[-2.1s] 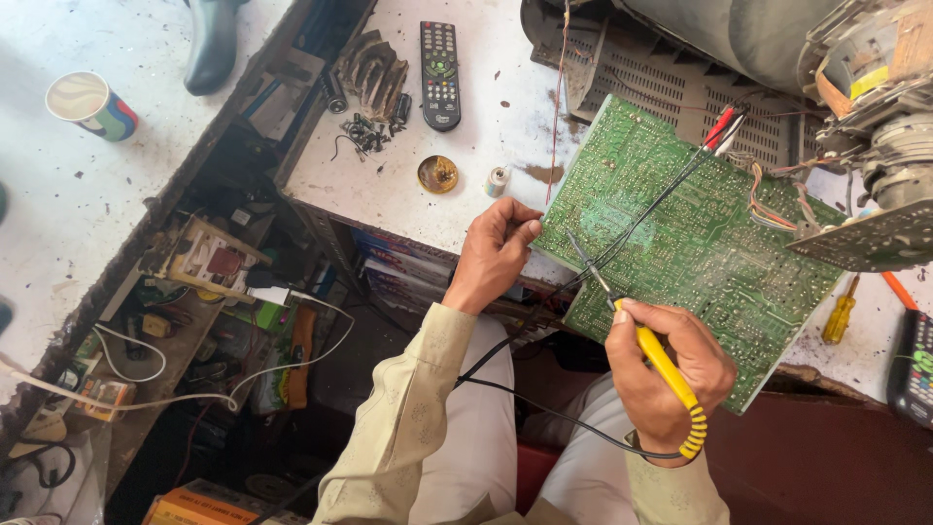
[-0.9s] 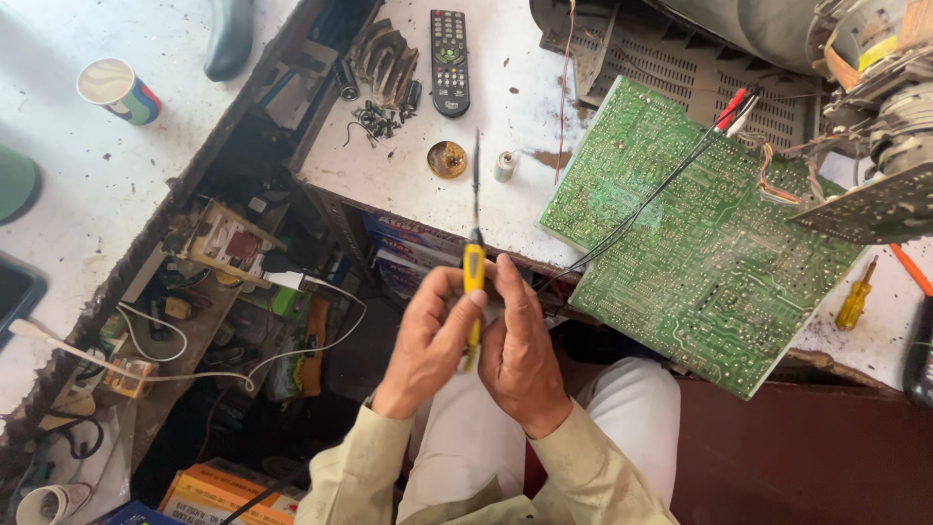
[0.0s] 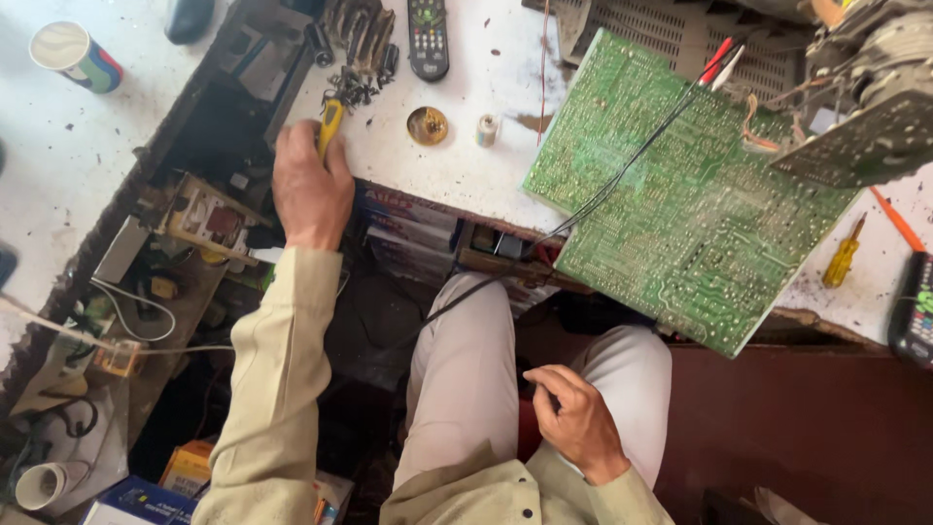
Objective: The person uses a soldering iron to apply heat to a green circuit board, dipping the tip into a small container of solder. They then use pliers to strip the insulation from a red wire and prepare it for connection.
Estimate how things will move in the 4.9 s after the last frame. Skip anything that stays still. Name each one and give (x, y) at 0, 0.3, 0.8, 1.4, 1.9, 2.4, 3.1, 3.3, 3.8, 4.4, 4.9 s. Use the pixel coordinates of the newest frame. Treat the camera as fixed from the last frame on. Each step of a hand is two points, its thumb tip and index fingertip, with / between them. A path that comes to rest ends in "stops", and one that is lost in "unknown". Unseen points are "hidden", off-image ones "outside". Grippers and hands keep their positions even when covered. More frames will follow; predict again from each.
wooden tool drawer: (506, 252) (506, 252) (511, 256) (529, 281) stops
thin pale wire: hidden hidden hidden hidden hidden (573, 328) (581, 339) (564, 346) (597, 330) (596, 324) (600, 318)
left hand: (337, 142)/(320, 134) (343, 141)/(324, 134) (399, 217)/(373, 205) (501, 320)/(488, 316) (499, 305)/(499, 304) (496, 312)/(495, 313) (533, 361)/(535, 364) (535, 353)/(538, 342) (509, 315)/(511, 314) (517, 300)/(517, 303) (504, 309)/(496, 306)
right hand: (542, 391)/(532, 377) (554, 360)/(551, 349) (555, 300)/(563, 266) (555, 335)/(552, 319) (547, 298)/(547, 288) (608, 319)/(623, 303) (612, 339)/(612, 336) (596, 352)/(596, 348) (634, 343)/(638, 342) (624, 331)/(625, 327) (636, 337)/(633, 334)

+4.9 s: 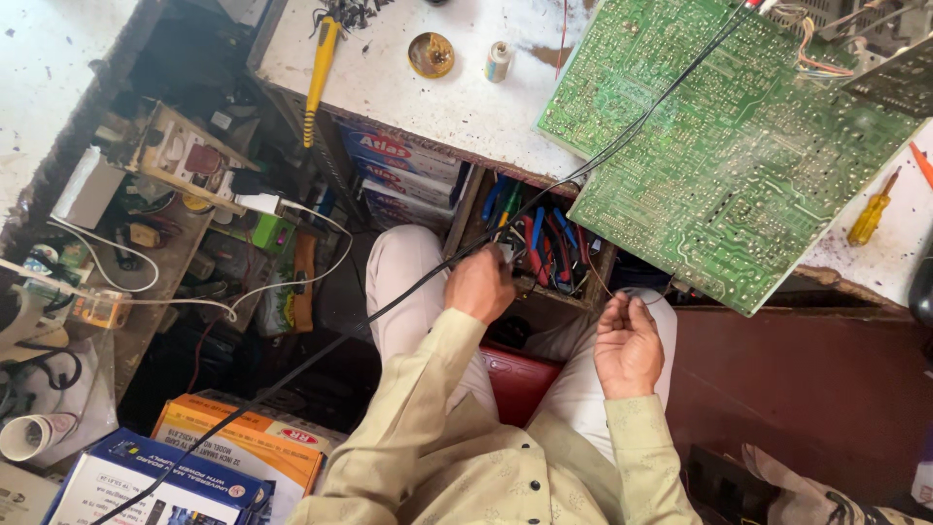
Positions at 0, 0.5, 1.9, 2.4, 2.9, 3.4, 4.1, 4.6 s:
wooden tool drawer: (535, 241) (535, 241) (535, 241) (535, 241) (535, 241) (535, 241) (529, 248) (528, 222)
red wire: hidden hidden hidden hidden hidden hidden (560, 302) (576, 315)
thin pale wire: (602, 283) (597, 279) (500, 287) (497, 290) (501, 291) (510, 296) hidden hidden
red-handled pliers: (534, 251) (534, 251) (515, 227) (499, 239) (499, 239) (499, 239) (499, 239) hidden
left hand: (506, 270)/(497, 267) (489, 296)/(484, 297) (470, 312)/(470, 311) (471, 312)/(475, 311) (481, 302)/(486, 301) (492, 299)/(498, 292) (506, 296)/(522, 270) (523, 235)/(535, 218)
right hand: (638, 303)/(635, 300) (639, 303)/(634, 302) (540, 242)/(545, 258) (587, 257)/(585, 259) (571, 255)/(579, 249) (560, 249)/(567, 248) (579, 288)/(572, 303) (600, 401)/(603, 402)

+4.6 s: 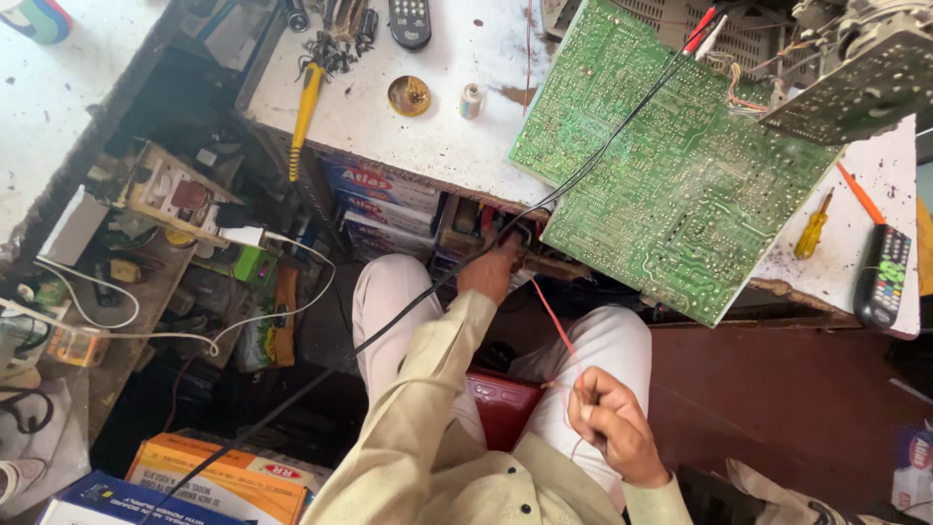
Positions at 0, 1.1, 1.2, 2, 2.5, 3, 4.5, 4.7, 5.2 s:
wooden tool drawer: (510, 242) (501, 230) (501, 230) (501, 230) (500, 228) (501, 253) (512, 282) (512, 282) (506, 271)
red wire: (558, 327) (520, 376) (496, 383) (474, 401) (477, 404) (501, 386) (495, 385) (496, 384) (498, 365)
left hand: (506, 255)/(517, 238) (416, 347)/(449, 340) (402, 339)/(436, 341) (457, 362)/(483, 367) (468, 368)/(485, 369) (476, 321)/(484, 327) (486, 322)/(483, 333) (487, 319)/(482, 330) (488, 301)/(484, 308)
right hand: (585, 408)/(588, 410) (564, 377)/(562, 385) (554, 389)/(552, 396) (566, 194)/(581, 188) (565, 203)/(582, 197) (514, 277)/(523, 256) (497, 253)/(508, 234) (496, 252)/(499, 238) (562, 273)/(569, 256)

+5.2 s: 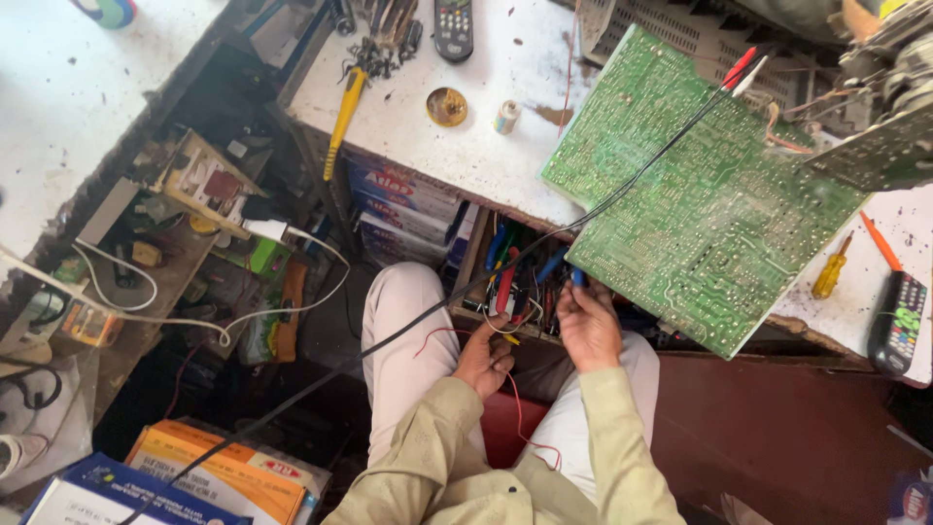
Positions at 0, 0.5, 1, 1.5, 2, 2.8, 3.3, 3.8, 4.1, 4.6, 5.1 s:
wooden tool drawer: (528, 286) (517, 261) (542, 260) stops
red wire: (510, 379) (521, 318) (527, 381) (552, 367) (544, 363) (551, 318) (549, 316) (541, 314) (543, 315) (542, 292) (559, 319)
blue-handled cutting pliers: (564, 270) (581, 378) (578, 423) (600, 369) (590, 344) (600, 334) (591, 326) (580, 324) (580, 326) (553, 387) (604, 337)
left hand: (505, 314)/(500, 320) (506, 246)/(511, 265) (523, 367)/(522, 380) (562, 396)/(550, 397) (545, 409)/(528, 372) (546, 323)/(543, 326) (550, 314)/(546, 320) (528, 299)/(529, 301) (531, 301)/(531, 303) (531, 294)/(531, 293) (548, 306)/(550, 306)
right hand: (579, 292)/(587, 275) (611, 409)/(583, 368) (587, 413)/(557, 397) (587, 368)/(585, 357) (546, 351)/(567, 338) (566, 322)/(562, 313) (561, 310)/(550, 312) (555, 308)/(550, 312) (562, 311)/(556, 312) (554, 376)/(536, 358) (568, 326)/(568, 310)

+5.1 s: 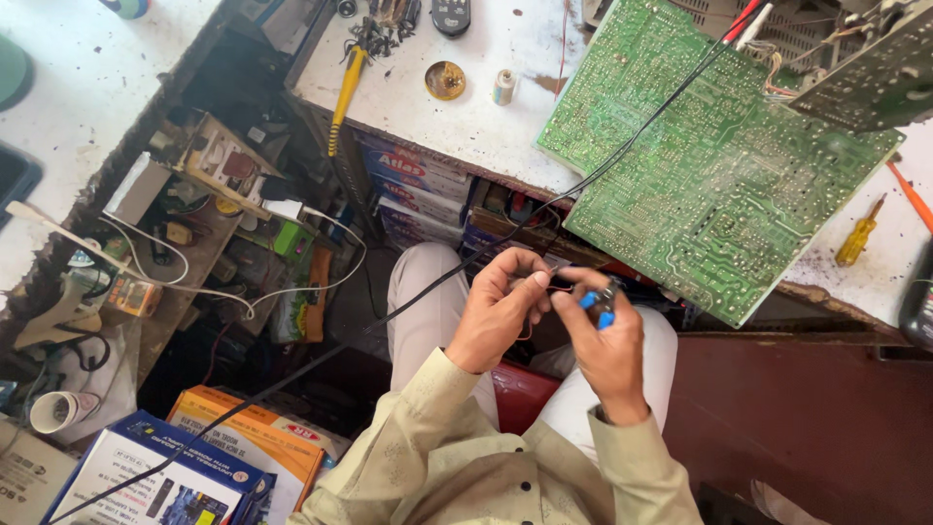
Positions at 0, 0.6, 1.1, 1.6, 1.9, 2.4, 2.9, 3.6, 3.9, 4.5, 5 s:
red wire: (554, 287) (535, 296) (542, 321) (569, 301) (573, 266) (580, 251) (578, 287) (572, 300) (576, 302) (573, 299) (557, 283)
blue-handled cutting pliers: (599, 305) (629, 342) (630, 352) (623, 351) (618, 342) (582, 399) (552, 358) (547, 337) (547, 338) (545, 333) (554, 353)
left hand: (542, 274)/(545, 275) (454, 248)/(457, 246) (482, 278)/(496, 277) (531, 283)/(535, 266) (521, 251)/(526, 245) (515, 252)/(520, 249) (511, 278)/(515, 278) (502, 302)/(498, 306) (494, 302)/(492, 305) (489, 299)/(486, 303) (496, 288)/(497, 289)
right hand: (562, 294)/(564, 279) (601, 327)/(597, 327) (602, 348)/(596, 346) (600, 340)/(592, 339) (603, 341)/(598, 329) (591, 382)/(556, 378) (551, 367)/(531, 334) (549, 332)/(527, 335) (545, 333)/(526, 340) (541, 329)/(523, 339) (541, 354)/(528, 352)

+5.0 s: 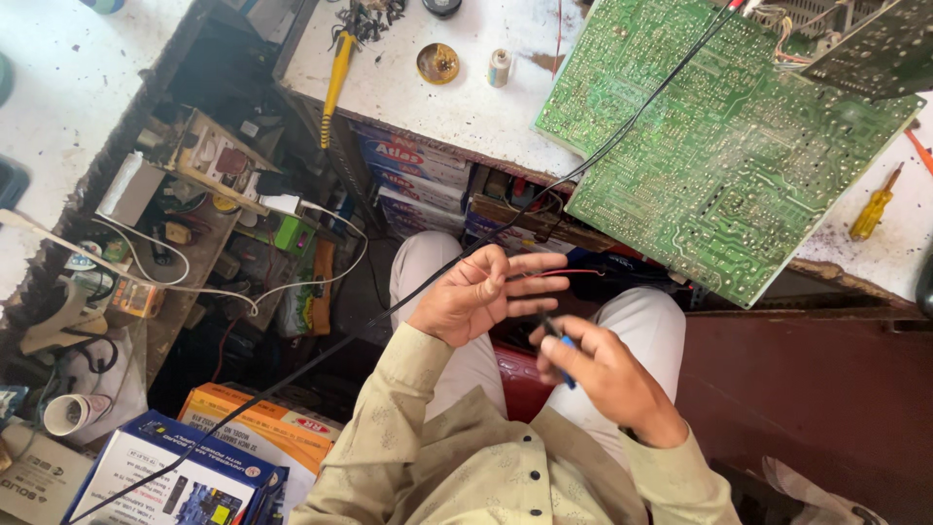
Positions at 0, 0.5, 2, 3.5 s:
red wire: (561, 273) (554, 278) (575, 296) (536, 278)
blue-handled cutting pliers: (561, 344) (582, 299) (664, 323) (642, 351)
left hand: (499, 281)/(500, 281) (502, 286)/(502, 288) (517, 278)/(523, 276) (377, 226)/(380, 228)
right hand: (547, 346)/(534, 344) (560, 281)/(571, 271) (631, 313)/(634, 321) (658, 317)/(660, 321)

